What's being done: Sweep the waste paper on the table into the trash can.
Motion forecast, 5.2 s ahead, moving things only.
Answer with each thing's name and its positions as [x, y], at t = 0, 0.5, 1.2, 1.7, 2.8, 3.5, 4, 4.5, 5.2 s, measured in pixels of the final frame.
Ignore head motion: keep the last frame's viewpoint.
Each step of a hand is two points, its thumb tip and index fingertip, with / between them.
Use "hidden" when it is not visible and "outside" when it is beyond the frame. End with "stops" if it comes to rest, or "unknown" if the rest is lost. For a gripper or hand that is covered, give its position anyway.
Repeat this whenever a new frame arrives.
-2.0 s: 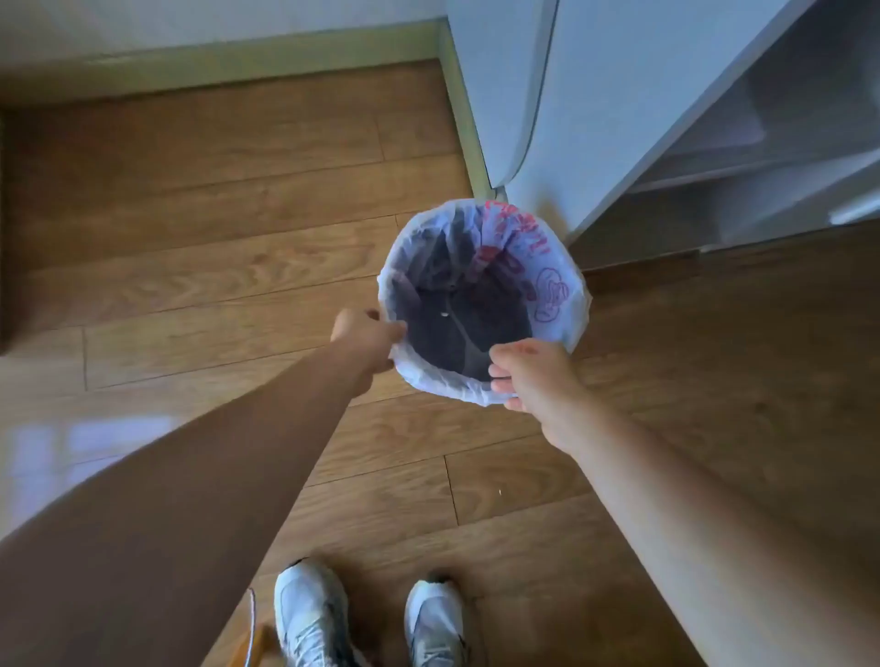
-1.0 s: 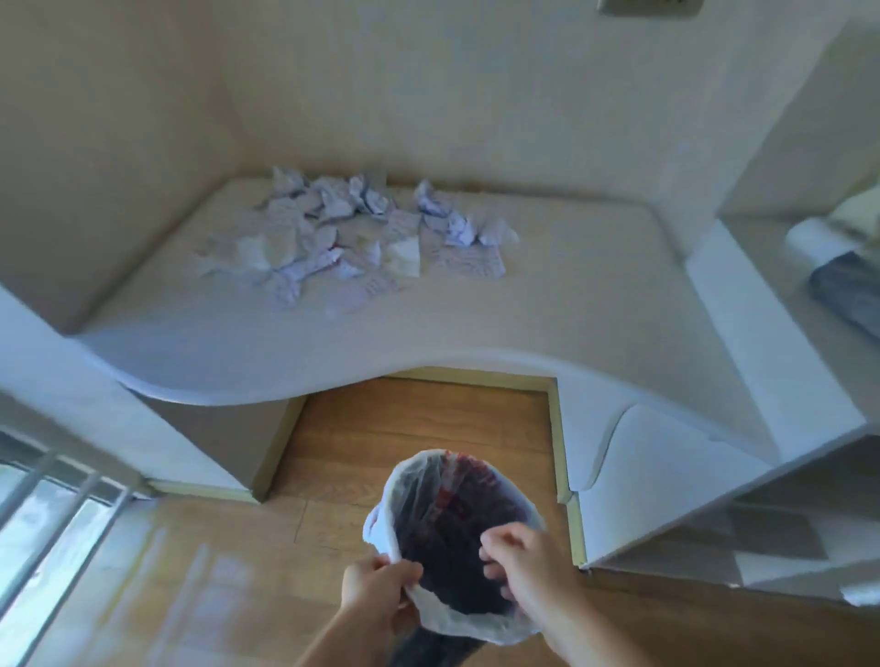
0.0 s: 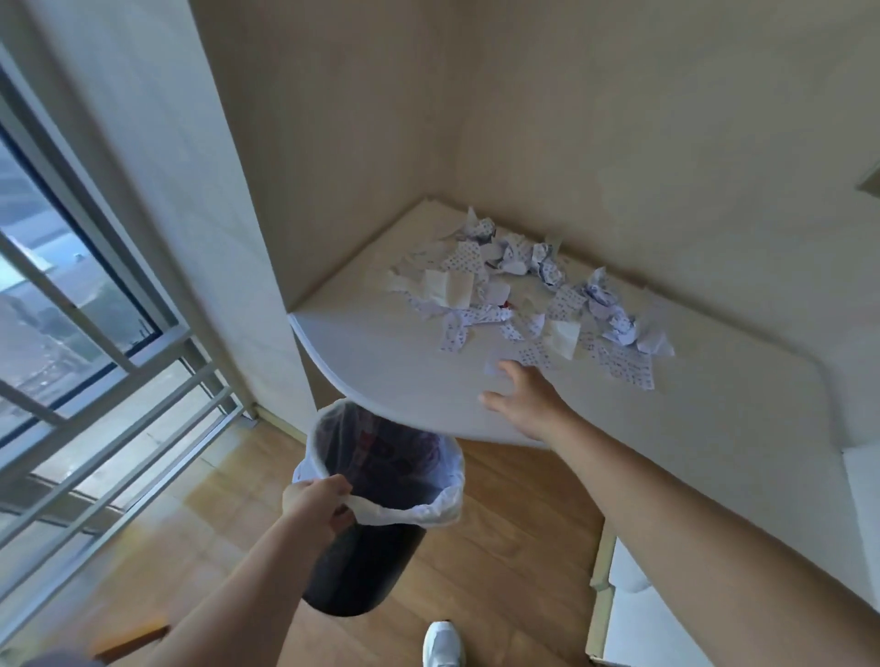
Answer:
black trash can with white bag liner: [377, 498] [333, 468] [314, 448] [306, 456] [344, 457] [363, 468] [345, 467] [355, 462] [320, 465]
pile of torn paper scraps: [451, 289] [442, 286] [412, 320] [359, 364] [358, 378] [358, 378] hidden hidden hidden
white and printed paper scraps: [550, 341] [550, 341] [550, 341] [550, 341] [550, 341] [478, 368] [345, 398] [356, 435] hidden
printed paper scrap: [567, 303] [567, 303] [567, 303] [567, 303] [567, 303] [567, 303] [567, 303] [529, 314] [347, 410]
left hand: [348, 490]/[338, 492] [303, 467]/[290, 463] [285, 440]/[277, 439] [276, 432]/[271, 435] [316, 427]/[313, 429] [334, 441]/[331, 439] [321, 439]/[318, 437] [320, 436]/[320, 435] [295, 445]/[294, 447]
right hand: [478, 394]/[497, 364] [420, 287]/[437, 262] [396, 337]/[399, 310] [350, 412]/[329, 394] [372, 369]/[364, 340] [474, 371]/[484, 348] [367, 411]/[356, 382] [521, 326]/[535, 307] [362, 437]/[347, 399]

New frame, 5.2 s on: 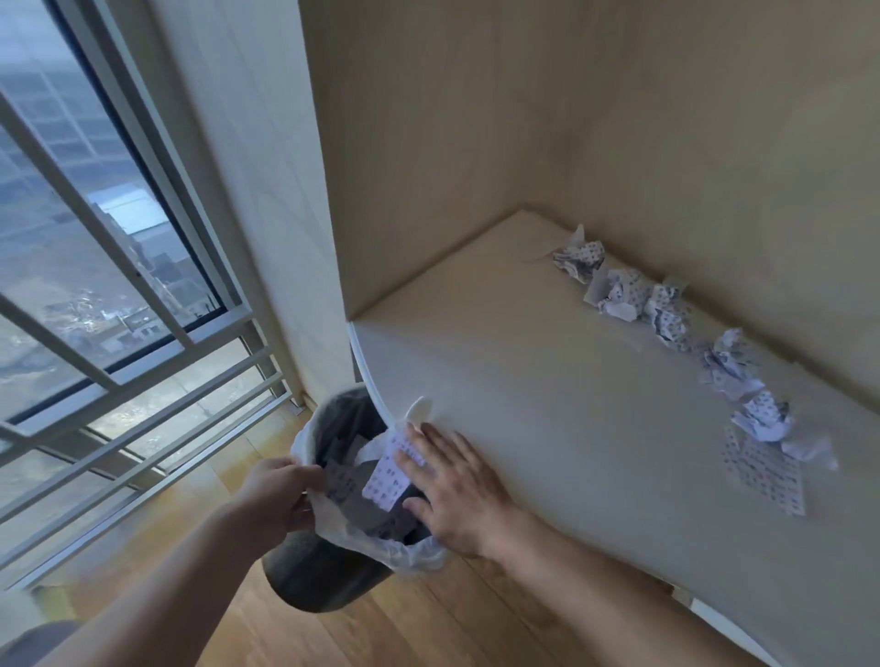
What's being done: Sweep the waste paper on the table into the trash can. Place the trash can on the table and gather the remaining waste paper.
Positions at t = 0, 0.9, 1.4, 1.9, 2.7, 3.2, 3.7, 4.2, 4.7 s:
black trash can with white bag liner: [352, 502] [290, 488] [217, 392] [444, 288] [477, 276] stops
bunch of crumpled waste paper: [681, 327] [681, 327] [681, 327] [681, 327] [681, 327] [681, 327] [688, 325] [747, 386] [768, 451]
left hand: [326, 488]/[324, 489] [213, 493]/[206, 491] outside [369, 278]/[375, 262] [450, 367]/[471, 392] [646, 265]/[639, 259] [615, 253]/[569, 243] [705, 344]/[684, 317] [787, 394]/[740, 357]
right hand: [404, 496]/[395, 442] [362, 480]/[364, 457] [344, 384]/[341, 392] [606, 236]/[610, 224] [686, 215]/[682, 227] [746, 271]/[748, 278] [751, 385]/[773, 364] [764, 403]/[781, 382] outside

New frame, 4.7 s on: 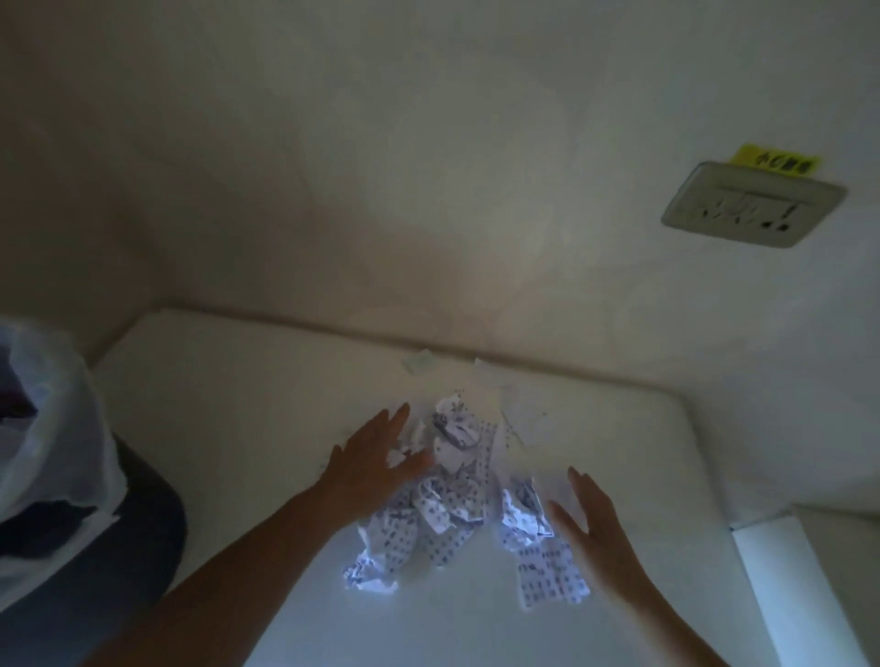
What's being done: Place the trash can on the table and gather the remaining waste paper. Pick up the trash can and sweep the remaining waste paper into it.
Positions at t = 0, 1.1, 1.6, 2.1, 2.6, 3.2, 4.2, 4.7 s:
black trash can with white bag liner: [69, 502] [69, 502] [69, 502] [69, 502] [69, 502] [69, 502] [42, 476] outside
bunch of crumpled waste paper: [451, 502] [342, 507] [335, 499] [316, 530] [286, 522] [278, 539] [193, 633] [193, 633]
left hand: [429, 451]/[404, 405] outside/[308, 490] [293, 615]/[293, 456] [279, 636]/[268, 464] [274, 604]/[251, 453] [307, 480]/[246, 415] outside outside
right hand: [547, 506]/[569, 469] [418, 411]/[439, 384] [367, 392]/[385, 364] [384, 439]/[412, 407] [336, 504]/[375, 461] [352, 432]/[376, 406] outside/[14, 459] outside

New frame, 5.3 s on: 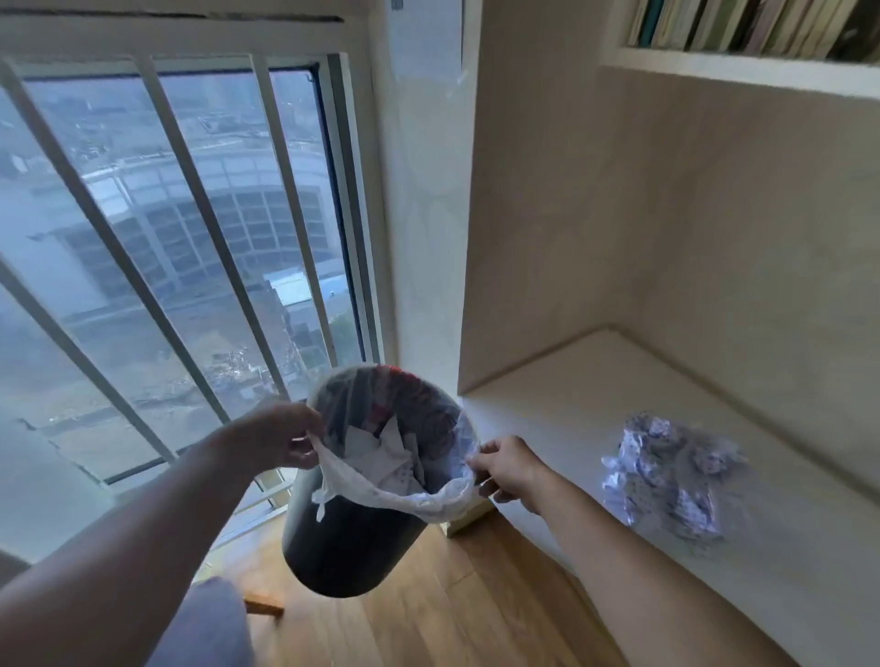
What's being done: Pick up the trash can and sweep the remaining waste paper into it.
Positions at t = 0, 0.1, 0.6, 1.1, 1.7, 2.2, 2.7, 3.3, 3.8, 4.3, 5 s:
black trash can with white bag liner: [380, 470] [378, 494] [393, 537] [430, 560] [434, 557] [440, 550] [439, 542] [437, 539] [439, 536] [452, 541] [450, 539]
bunch of crumpled waste paper: [667, 474] [667, 474] [663, 460] [662, 474] [597, 463] [567, 455] [534, 464] [547, 427] [669, 429] [669, 429] [663, 425]
left hand: [318, 446]/[320, 431] [320, 470]/[326, 457] [363, 514]/[368, 509] [404, 538]/[402, 535] [413, 538]/[412, 529] [418, 532]/[417, 526] [418, 524]/[417, 515] [407, 522]/[407, 511] [411, 515]/[410, 505] [424, 522]/[423, 510] [430, 515]/[433, 507]
right hand: [471, 461]/[474, 469] [480, 475]/[488, 469] [604, 478]/[641, 431] [662, 455]/[704, 439] [574, 470]/[602, 442] [555, 465]/[595, 436] [507, 513]/[521, 491] [538, 434]/[546, 405] [464, 496]/[443, 468] [571, 475]/[576, 455] [643, 429]/[671, 402]

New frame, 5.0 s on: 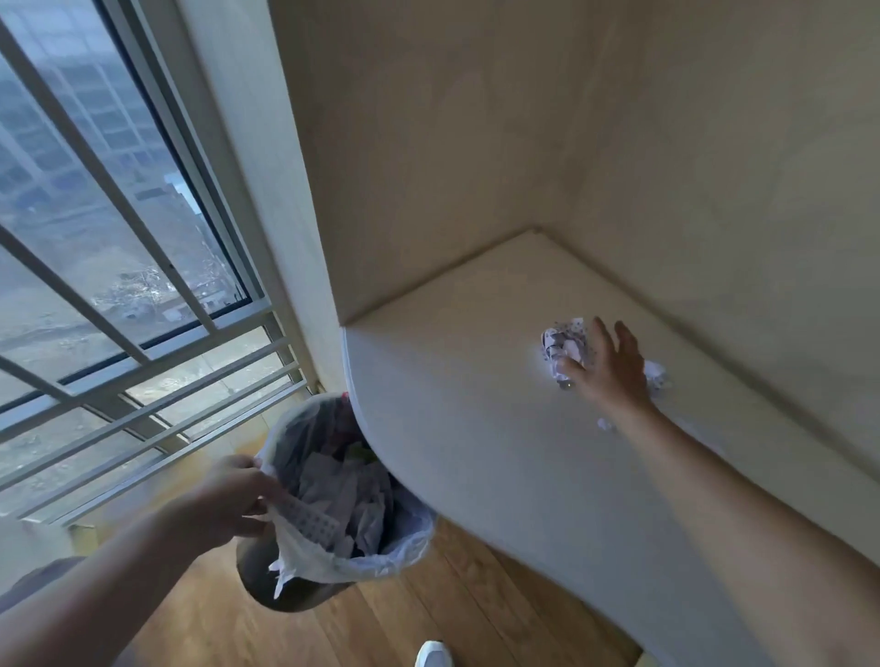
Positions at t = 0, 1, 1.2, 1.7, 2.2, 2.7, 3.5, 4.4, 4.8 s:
black trash can with white bag liner: [337, 501] [322, 475] [326, 479] [325, 497] [338, 496] [393, 530] [395, 551] [391, 522] [380, 510]
bunch of crumpled waste paper: [584, 358] [446, 371] [373, 408] [430, 539] stops
thin white paper scrap: [686, 442] [686, 442] [686, 442] [686, 442] [686, 442] [667, 440] [430, 484] [347, 528] [347, 528]
left hand: [279, 503]/[286, 489] [271, 483]/[273, 470] [274, 484]/[276, 469] [263, 501]/[270, 484] [279, 496]/[282, 480] [335, 508]/[338, 492] [353, 526]/[358, 511] [342, 506]/[342, 492] [329, 503]/[329, 487]
right hand: [561, 361]/[596, 324] [427, 382]/[445, 361] [360, 436]/[371, 394] [338, 454]/[334, 407] [438, 404]/[451, 365] [641, 446]/[663, 427] [433, 541]/[420, 499] [607, 386]/[640, 353] [600, 359]/[612, 340]

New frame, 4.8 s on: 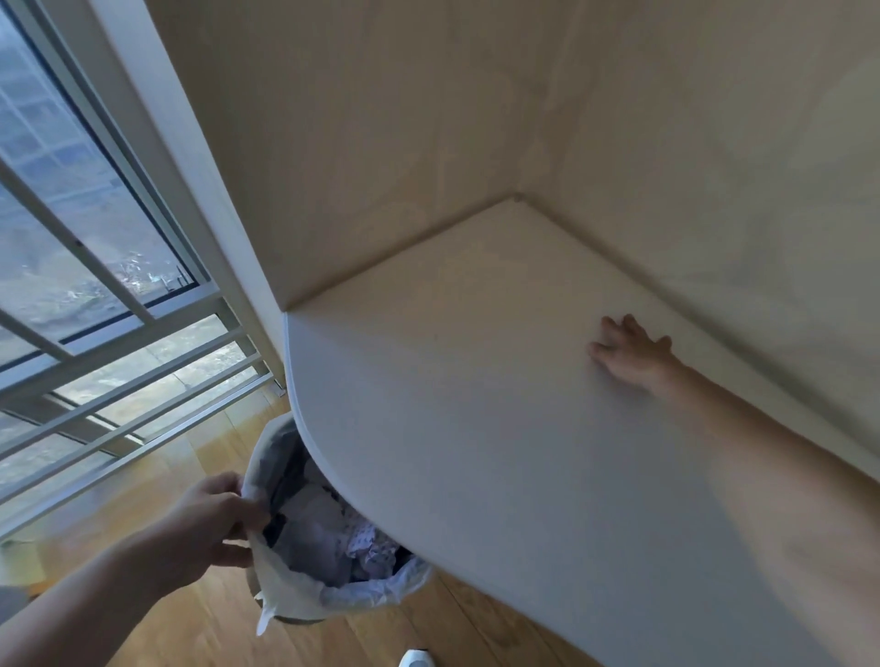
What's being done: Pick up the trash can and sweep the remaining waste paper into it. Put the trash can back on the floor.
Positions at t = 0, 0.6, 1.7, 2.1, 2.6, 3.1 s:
black trash can with white bag liner: [327, 534] [287, 539] [277, 615] outside outside outside
small white paper scrap: [612, 344] [380, 417] [327, 623] stops
left hand: [260, 529]/[262, 509] [206, 559]/[205, 534] [192, 599]/[202, 572] outside outside outside
right hand: [590, 344]/[604, 321] [372, 485]/[365, 431] outside/[389, 647] outside outside outside

